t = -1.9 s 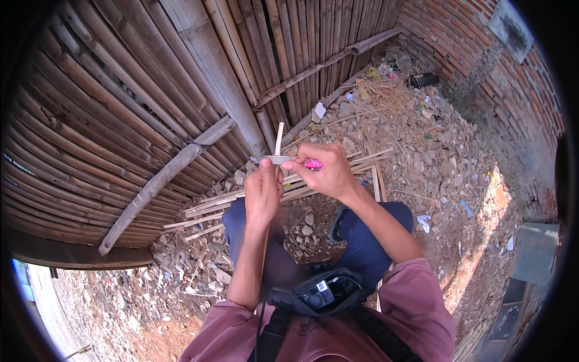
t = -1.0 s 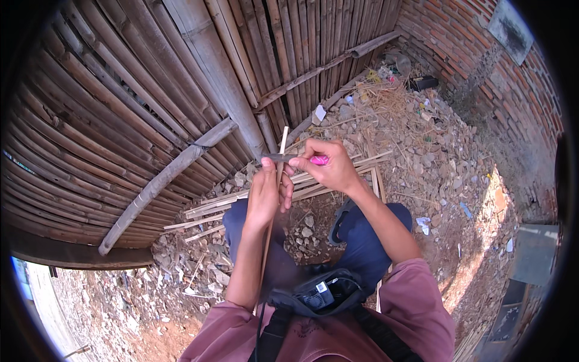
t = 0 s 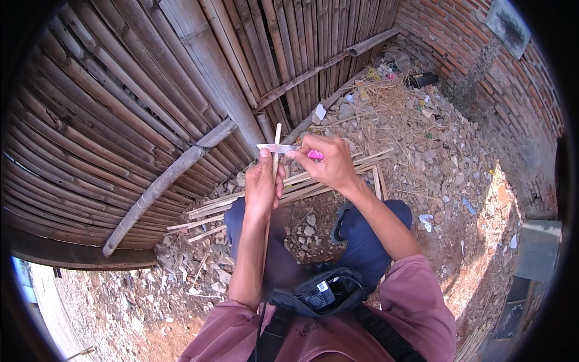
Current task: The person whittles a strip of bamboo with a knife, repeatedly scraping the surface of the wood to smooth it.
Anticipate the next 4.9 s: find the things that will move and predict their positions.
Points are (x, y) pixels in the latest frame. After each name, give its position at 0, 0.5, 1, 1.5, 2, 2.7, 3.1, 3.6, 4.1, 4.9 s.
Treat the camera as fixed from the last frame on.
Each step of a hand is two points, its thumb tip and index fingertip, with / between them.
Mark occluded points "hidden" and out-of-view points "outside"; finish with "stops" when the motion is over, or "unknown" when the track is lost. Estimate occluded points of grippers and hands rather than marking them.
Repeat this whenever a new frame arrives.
knife with pink handle: (295, 150) (294, 149) (362, 104) (310, 131) (329, 130) (346, 122) (349, 123) (348, 123) (344, 123) (358, 115)
left hand: (261, 150)/(283, 175) (273, 155)/(285, 176) (281, 166)/(289, 183) (297, 207)/(295, 192) (269, 262)/(274, 264) (268, 248)/(282, 245) (268, 246)/(281, 243) (268, 245)/(280, 244) (268, 244)/(280, 245) (268, 240)/(279, 247)
right hand: (291, 154)/(307, 154) (291, 153)/(309, 152) (351, 99)/(354, 103) (299, 134)/(292, 143) (319, 132)/(302, 141) (318, 136)/(314, 131) (318, 131)/(316, 130) (318, 131)/(316, 130) (321, 129)/(317, 130) (344, 129)/(358, 99)

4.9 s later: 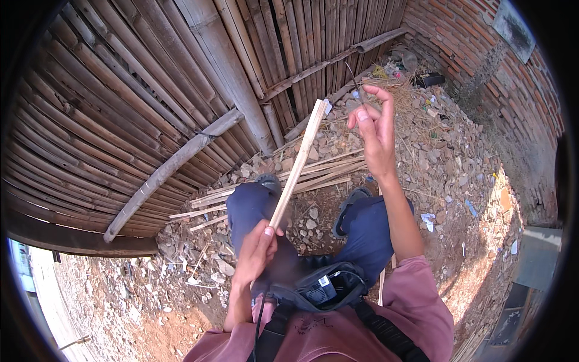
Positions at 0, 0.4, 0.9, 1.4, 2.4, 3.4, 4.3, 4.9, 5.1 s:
long bamboo strip: (281, 206) (300, 203) (323, 197) (325, 192) (307, 133) (306, 134) (307, 129) (312, 136) (310, 136)
knife with pink handle: (362, 104) (342, 152) (389, 130) (425, 115) (292, 194) (302, 181) (304, 184) (307, 189) (308, 193)
left hand: (269, 227)/(280, 235) (291, 217)/(300, 225) (286, 250)/(274, 214) (234, 282)/(227, 273) (276, 237)/(275, 241) (272, 239)/(270, 245) (269, 237)/(269, 247) (277, 238)/(280, 239) (273, 235)/(280, 234)
right hand: (348, 117)/(362, 89) (322, 149)/(315, 157) (381, 118)/(367, 130) (426, 98)/(411, 100) (291, 204)/(298, 196) (299, 189)/(307, 189) (307, 193)/(310, 173) (312, 188)/(309, 178) (314, 198)/(315, 183)

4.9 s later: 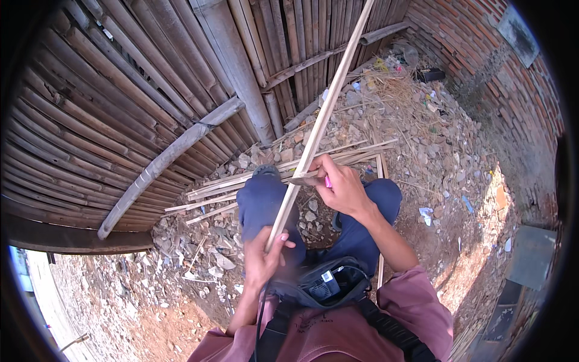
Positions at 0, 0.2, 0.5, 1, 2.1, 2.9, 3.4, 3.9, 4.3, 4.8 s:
long bamboo strip: (319, 127) (318, 127) (318, 128) (333, 129) (312, 114) (329, 117) (328, 116) (321, 115) stops
knife with pink handle: (315, 182) (316, 187) (302, 199) (312, 207) (302, 215) (300, 225) (299, 225) (298, 224) stops
left hand: (283, 233)/(285, 234) (278, 231)/(284, 229) (276, 233)/(284, 224) (290, 236)/(280, 223) (274, 218)/(278, 211) (273, 226)/(280, 215) (272, 225)/(277, 218) (269, 220)/(277, 217) (268, 219)/(277, 217) (270, 221)/(279, 228)
right hand: (319, 181)/(317, 171) (323, 192)/(324, 177) (318, 210)/(314, 199) (320, 205)/(314, 194) (311, 222)/(312, 208) (303, 234)/(309, 224) (300, 234)/(309, 226) (298, 233)/(309, 225) (297, 232)/(308, 225) (298, 228)/(310, 221)

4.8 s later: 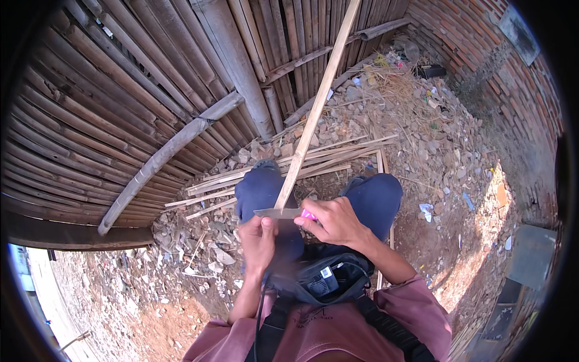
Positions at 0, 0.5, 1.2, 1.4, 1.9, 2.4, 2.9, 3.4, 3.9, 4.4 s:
long bamboo strip: (318, 108) (330, 107) (317, 110) (308, 102) (330, 109) (324, 106) (324, 106) (333, 108) (327, 107) (328, 107)
knife with pink handle: (296, 214) (296, 214) (305, 190) (313, 174) (294, 204) (296, 198) (306, 196) (298, 206) (294, 213) (294, 213)
left hand: (268, 215)/(278, 222) (266, 212)/(275, 223) (284, 216)/(278, 220) (282, 213)/(279, 216) (286, 217)/(283, 210) (285, 213)/(283, 210) (285, 213)/(286, 212) (273, 210)/(283, 218) (265, 212)/(282, 210) (264, 211)/(277, 225)
right hand: (296, 222)/(309, 215) (295, 222)/(309, 215) (304, 196)/(318, 190) (310, 186)/(324, 181) (293, 211)/(306, 203) (295, 202)/(309, 196) (304, 202)/(319, 199) (295, 214)/(307, 208) (290, 221)/(306, 216) (289, 221)/(304, 214)

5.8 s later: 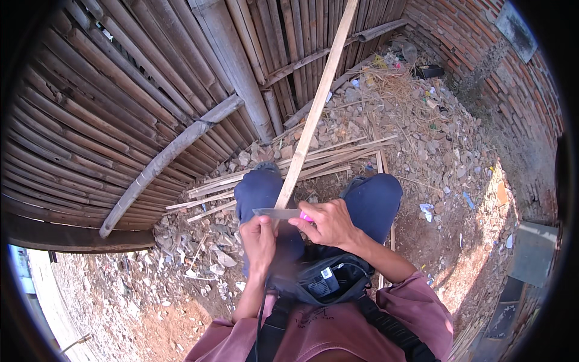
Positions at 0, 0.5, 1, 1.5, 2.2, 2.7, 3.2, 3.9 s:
long bamboo strip: (317, 107) (316, 106) (328, 108) (325, 109) (322, 106) (316, 107) (318, 107) (324, 108)
left hand: (263, 211)/(276, 229) (264, 211)/(280, 225) (281, 218)/(283, 221) (278, 214)/(281, 218) (277, 210)/(280, 222) (280, 213)/(283, 214) (277, 212)/(280, 220) (279, 212)/(284, 215)

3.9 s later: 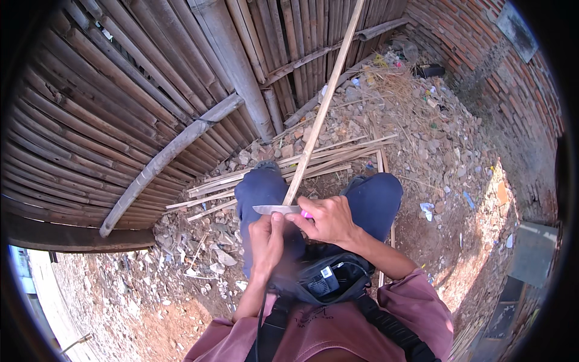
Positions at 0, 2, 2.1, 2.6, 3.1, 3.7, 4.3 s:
long bamboo strip: (324, 107) (308, 120) (312, 120) (315, 122) (311, 123) (313, 125) (311, 128)
knife with pink handle: (296, 210) (312, 174) (307, 178) (298, 186) (303, 176) (301, 176) (297, 180)
left hand: (279, 212)/(284, 215) (289, 203)/(293, 206) (289, 203)/(293, 208) (291, 203)/(291, 212) stops
right hand: (290, 218)/(305, 210) (314, 187)/(321, 174) (309, 191)/(316, 181) (300, 192)/(310, 190) (305, 186)/(315, 187) (304, 184)/(312, 184) (308, 174)/(316, 176)

